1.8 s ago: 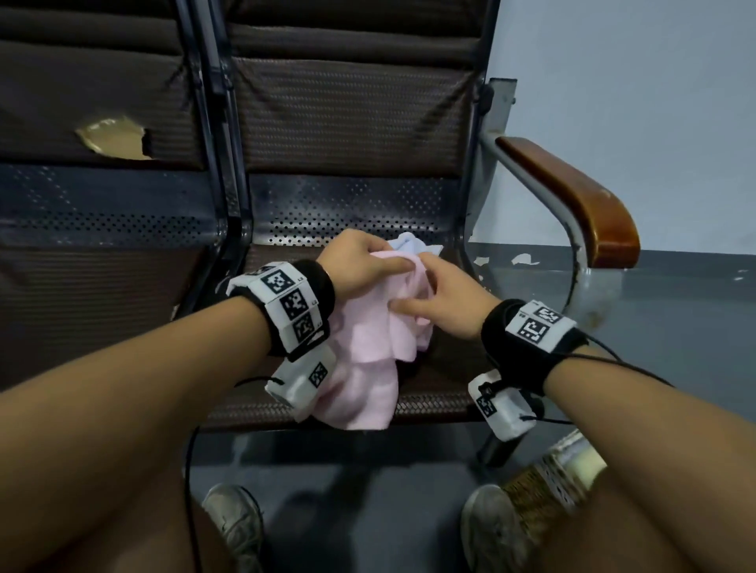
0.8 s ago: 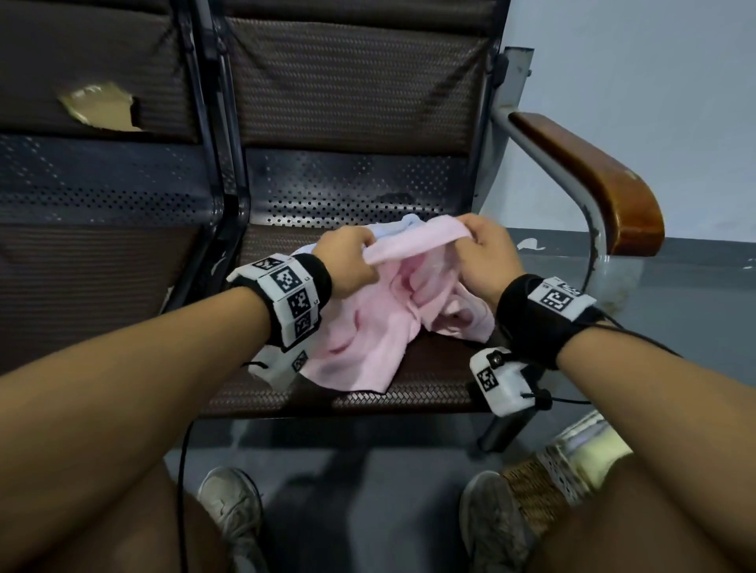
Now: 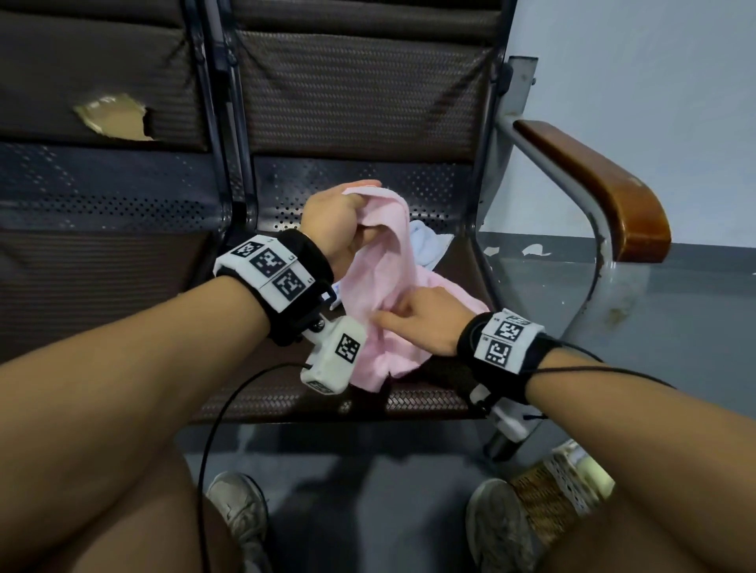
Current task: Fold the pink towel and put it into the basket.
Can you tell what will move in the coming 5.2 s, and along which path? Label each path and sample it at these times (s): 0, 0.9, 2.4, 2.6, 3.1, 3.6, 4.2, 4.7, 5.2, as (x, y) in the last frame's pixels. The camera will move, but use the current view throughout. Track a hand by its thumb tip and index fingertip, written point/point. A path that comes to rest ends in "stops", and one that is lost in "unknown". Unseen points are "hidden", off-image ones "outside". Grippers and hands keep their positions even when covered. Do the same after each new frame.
pink towel: (384, 287) (381, 287) (399, 287) (392, 263) (383, 210) (390, 269) (411, 261) (418, 209) (395, 343)
left hand: (365, 204)/(380, 191) (315, 217)/(320, 216) (336, 231)/(305, 234) (309, 213)/(300, 208) outside/(240, 80) (419, 108)/(427, 143) (386, 132)/(387, 110) (358, 222)/(364, 205) (352, 329)/(351, 330)
right hand: (372, 314)/(412, 337) (441, 291)/(456, 308) (502, 233)/(505, 254) (494, 221)/(512, 244) (518, 42)/(515, 102) (424, 120)/(411, 141) (461, 147)/(489, 157) (453, 193)/(472, 186) (441, 326)/(439, 333)

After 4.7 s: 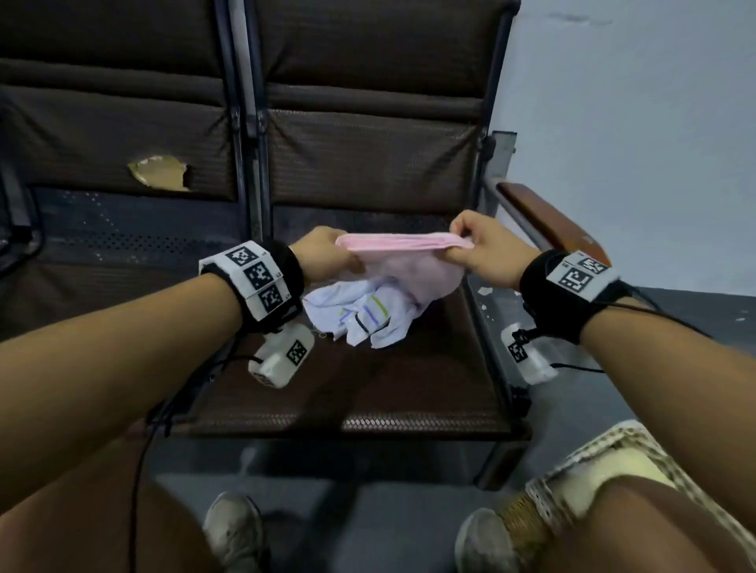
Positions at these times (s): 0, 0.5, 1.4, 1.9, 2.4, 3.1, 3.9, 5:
pink towel: (408, 260) (387, 372) (382, 351) (386, 363) (391, 357) (406, 341) (698, 570) (637, 549)
left hand: (360, 269)/(365, 255) (352, 358)/(351, 359) (349, 395)/(359, 355) (348, 342)/(341, 355) (370, 342)/(358, 344) (414, 368)/(401, 342) outside/(639, 557) (416, 347)/(417, 353)
right hand: (435, 249)/(451, 244) (428, 358)/(426, 364) (416, 395)/(409, 349) (427, 343)/(432, 352) (425, 351)/(425, 355) (436, 294)/(433, 296) (715, 544)/(714, 544) (441, 353)/(438, 349)

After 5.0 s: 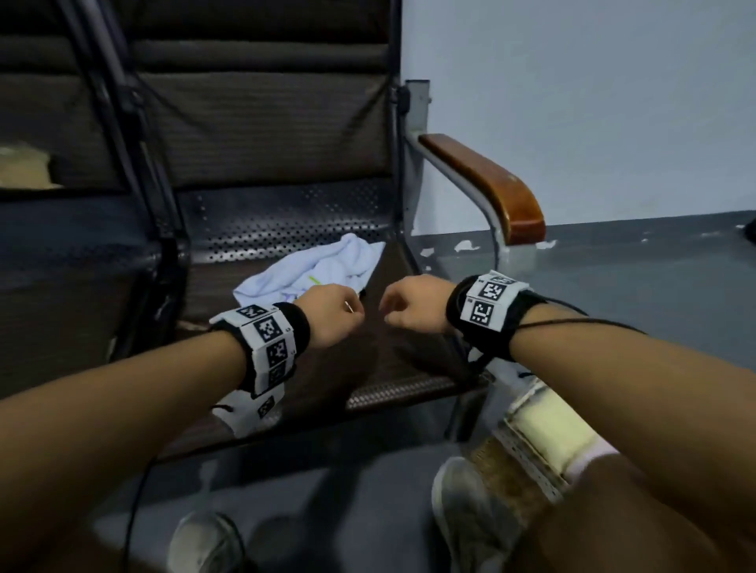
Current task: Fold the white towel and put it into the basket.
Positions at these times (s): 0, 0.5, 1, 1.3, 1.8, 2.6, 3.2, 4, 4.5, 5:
white towel with stripes: (313, 269) (317, 279) (314, 316) (315, 331) (317, 345) (325, 325) (316, 318) (304, 289) (315, 285) (317, 296)
left hand: (360, 316)/(361, 322) (309, 309)/(299, 303) (283, 286)/(284, 284) (285, 297)/(280, 299) (310, 306)/(294, 254) (290, 268)/(307, 272) (272, 261)/(264, 280) (263, 218)/(252, 224) (199, 227)/(216, 246) (200, 253)/(211, 251)
right hand: (386, 317)/(384, 314) (352, 322)/(349, 307) (327, 290)/(340, 298) (287, 307)/(306, 283) (324, 283)/(313, 280) (312, 255)/(322, 257) (340, 267)/(330, 246) (340, 246)/(329, 253) (367, 253)/(368, 265) (378, 283)/(395, 298)

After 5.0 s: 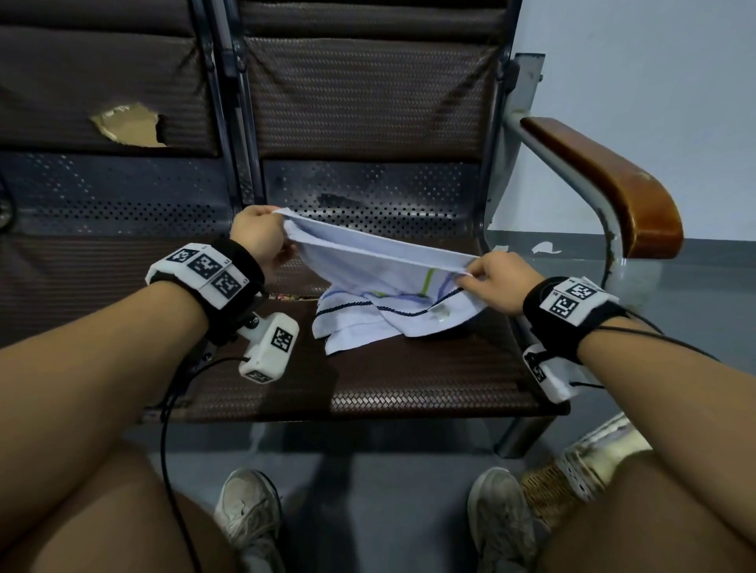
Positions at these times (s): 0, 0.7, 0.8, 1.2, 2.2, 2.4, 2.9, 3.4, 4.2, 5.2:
white towel with stripes: (384, 281) (386, 285) (385, 281) (384, 239) (425, 234) (420, 213) (419, 201) (404, 298) (399, 312) (399, 322)
left hand: (283, 225)/(294, 223) (296, 240)/(283, 248) (291, 220)/(278, 232) (276, 123)/(277, 132) (390, 119)/(425, 127) (374, 162)/(385, 153) (386, 83)/(387, 94) (366, 294)/(356, 295) (361, 295)/(344, 268) (353, 300)/(346, 313)
right hand: (457, 280)/(475, 298) (481, 265)/(460, 224) (481, 260)/(456, 232) (523, 163)/(513, 187) (460, 123)/(441, 130) (465, 136)/(461, 121) (472, 100)/(480, 101) (445, 283)/(460, 306) (424, 273)/(435, 260) (434, 310)/(440, 311)

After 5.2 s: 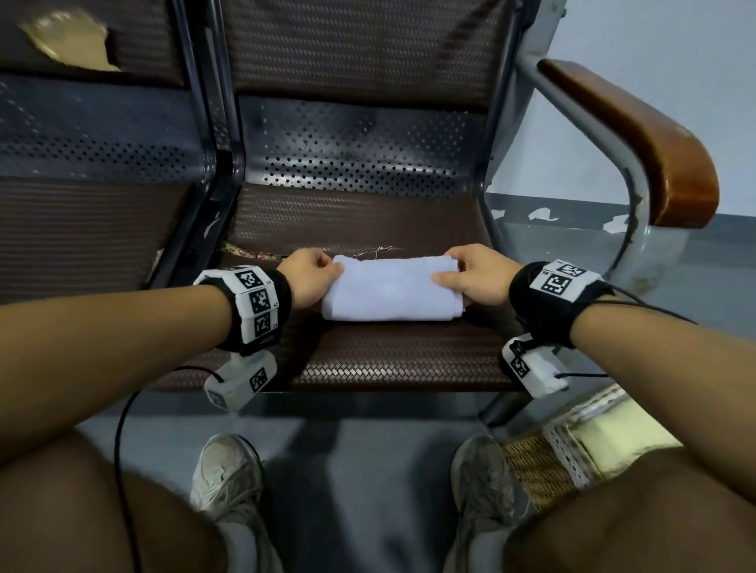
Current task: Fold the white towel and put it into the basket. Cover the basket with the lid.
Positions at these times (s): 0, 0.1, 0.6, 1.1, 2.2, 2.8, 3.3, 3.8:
white towel with stripes: (392, 288) (392, 290) (435, 272) (683, 321) outside outside outside hidden
woven basket lid: hidden hidden hidden hidden outside outside outside (728, 514)
left hand: (342, 262)/(333, 276) (353, 260)/(337, 278) (440, 244)/(417, 238) (673, 357)/(669, 322) (695, 368)/(688, 378) (694, 351)/(714, 351) (685, 390)/(667, 389) (595, 426)/(585, 410)
right hand: (431, 276)/(437, 278) (433, 276)/(438, 280) (450, 284)/(462, 222) (742, 271)/(712, 265) outside outside outside outside

